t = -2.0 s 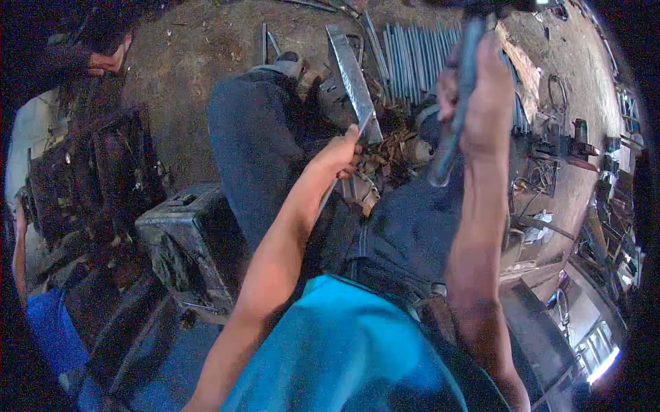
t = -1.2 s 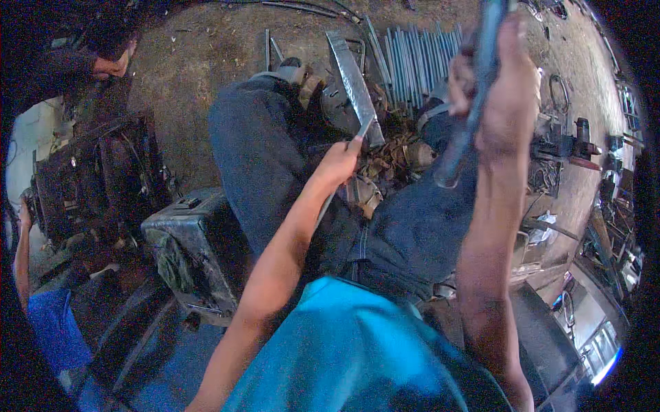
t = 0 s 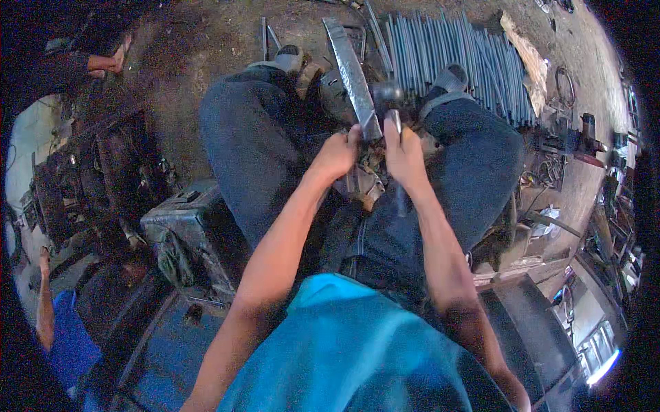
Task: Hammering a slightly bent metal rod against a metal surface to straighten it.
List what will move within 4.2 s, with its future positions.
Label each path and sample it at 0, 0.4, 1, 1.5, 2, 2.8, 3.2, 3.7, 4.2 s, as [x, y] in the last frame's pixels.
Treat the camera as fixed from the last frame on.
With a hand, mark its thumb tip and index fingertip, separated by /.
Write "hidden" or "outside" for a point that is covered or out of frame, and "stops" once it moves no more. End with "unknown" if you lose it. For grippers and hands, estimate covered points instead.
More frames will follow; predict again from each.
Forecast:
ball-peen hammer with metal handle: [394, 134] [505, 81] [412, 129] [512, 90] [459, 60] [474, 78] [412, 119] [574, 61] [413, 117]
right hand: [393, 115]/[393, 127] [524, 54]/[486, 70] [413, 109]/[406, 134] [533, 81]/[482, 70] [477, 21]/[441, 55] [495, 45]/[457, 71] [417, 106]/[407, 122] unknown

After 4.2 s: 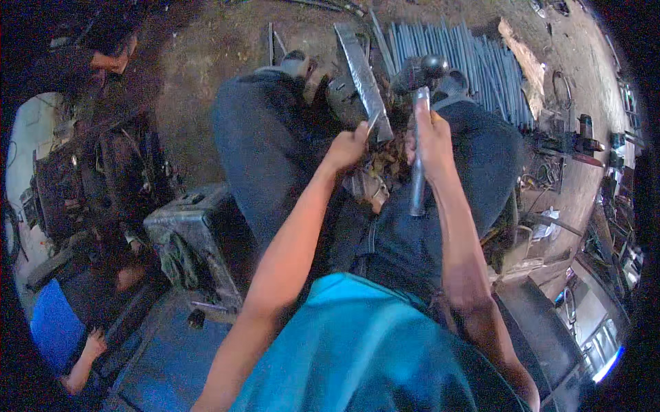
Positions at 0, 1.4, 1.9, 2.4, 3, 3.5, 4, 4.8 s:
ball-peen hammer with metal handle: [422, 118] [397, 133] [546, 69] [422, 113] [403, 136] [570, 86] [445, 101] [466, 87]
right hand: [418, 106]/[413, 129] [393, 108]/[391, 127] [560, 54]/[499, 49] [427, 94]/[417, 119] [404, 116]/[401, 136] [610, 79]/[539, 48] [452, 81]/[437, 107] [482, 75]/[449, 95]

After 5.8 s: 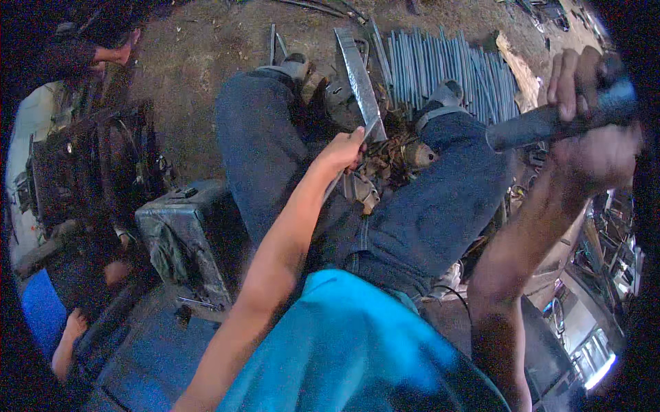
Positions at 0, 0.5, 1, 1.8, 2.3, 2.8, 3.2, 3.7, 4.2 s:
ball-peen hammer with metal handle: [588, 111] [423, 134] [424, 131] [417, 130] [399, 145] [384, 144] [378, 147] [385, 149] [380, 151]
short gray metal rod: [352, 154] [355, 148] [353, 152] [354, 152] [356, 137] [376, 165] [392, 181] [402, 183] [390, 172]
left hand: [363, 129]/[363, 155] [366, 133]/[362, 150] [366, 139]/[355, 150] [367, 139]/[357, 150] [363, 134]/[362, 150] [384, 176]/[373, 182] [399, 192]/[382, 192] [406, 196]/[381, 198] [400, 184]/[372, 187]

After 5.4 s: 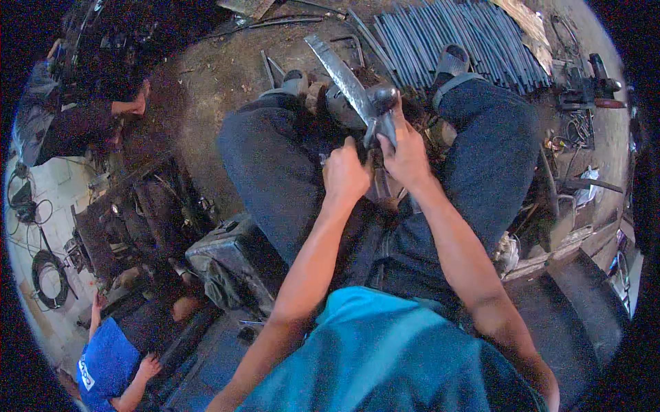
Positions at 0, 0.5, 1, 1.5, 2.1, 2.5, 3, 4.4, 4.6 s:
ball-peen hammer with metal handle: [390, 136] [406, 110] [394, 130] [412, 130] [420, 119] [426, 115] [399, 141] [408, 142] [419, 132]
left hand: [365, 159]/[352, 149] [370, 151]/[360, 156] [371, 154]/[364, 154] [375, 149]/[367, 159] [376, 149]/[368, 157] [376, 150]/[368, 157] [372, 161]/[368, 158] [374, 168]/[368, 163] [375, 168]/[370, 162]
right hand: [384, 136]/[400, 94] [392, 115]/[401, 64] [389, 135]/[394, 97] [403, 132]/[417, 101] [403, 126]/[413, 86] [417, 117]/[438, 79] [393, 142]/[402, 103] [398, 141]/[416, 105] [407, 129]/[428, 92]

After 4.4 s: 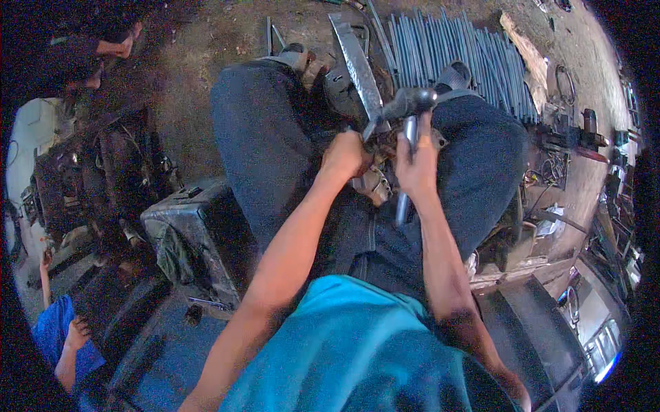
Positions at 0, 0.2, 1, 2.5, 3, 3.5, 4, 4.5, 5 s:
ball-peen hammer with metal handle: [409, 139] [424, 132] [451, 104] [504, 113] [410, 131] [405, 140] [476, 85] [412, 113] [390, 135]
left hand: [362, 158]/[356, 151] [363, 157]/[357, 151] [360, 153]/[356, 148] [366, 131]/[357, 137] [370, 132]/[361, 137] [371, 132]/[362, 139] [370, 130]/[362, 140] [372, 132]/[362, 140] [374, 136]/[366, 141]
right hand: [400, 136]/[426, 107] [413, 126]/[441, 98] [441, 101]/[472, 69] [480, 103]/[531, 67] [401, 127]/[427, 93] [402, 135]/[434, 93] [441, 93]/[490, 50] [402, 110]/[428, 65] [388, 143]/[403, 98]

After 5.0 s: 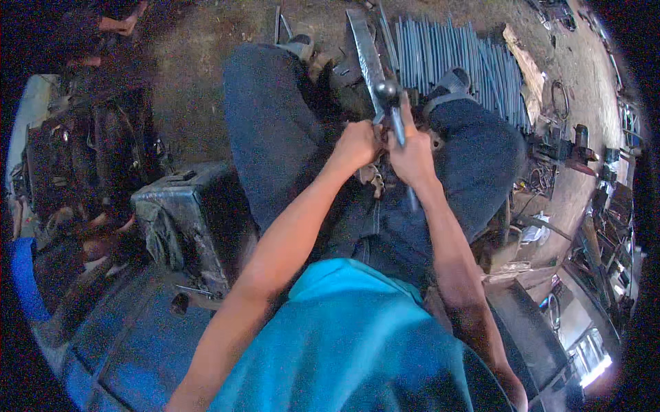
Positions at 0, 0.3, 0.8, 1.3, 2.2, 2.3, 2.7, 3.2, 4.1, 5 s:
ball-peen hammer with metal handle: [398, 130] [467, 100] [415, 135] [449, 121] [386, 128] [380, 130] [373, 135] [382, 140] [374, 133] [375, 133]
short gray metal rod: [368, 136] [366, 134] [365, 136] [353, 148] [368, 146] [370, 150] [392, 161] [398, 223] [434, 229] [449, 208]
left hand: [380, 130]/[370, 134] [379, 123]/[368, 131] [376, 122]/[366, 131] [372, 114]/[373, 134] [383, 105]/[382, 138] [385, 109]/[384, 145] [392, 133]/[387, 179] [395, 200]/[373, 245] [463, 201]/[400, 263] [469, 208]/[465, 192]
right hand: [395, 137]/[414, 96] [455, 94]/[485, 67] [408, 128]/[426, 99] [430, 120]/[465, 94] [380, 134]/[383, 123] [375, 133]/[376, 124] [365, 142]/[378, 122] [369, 140]/[382, 126] stops

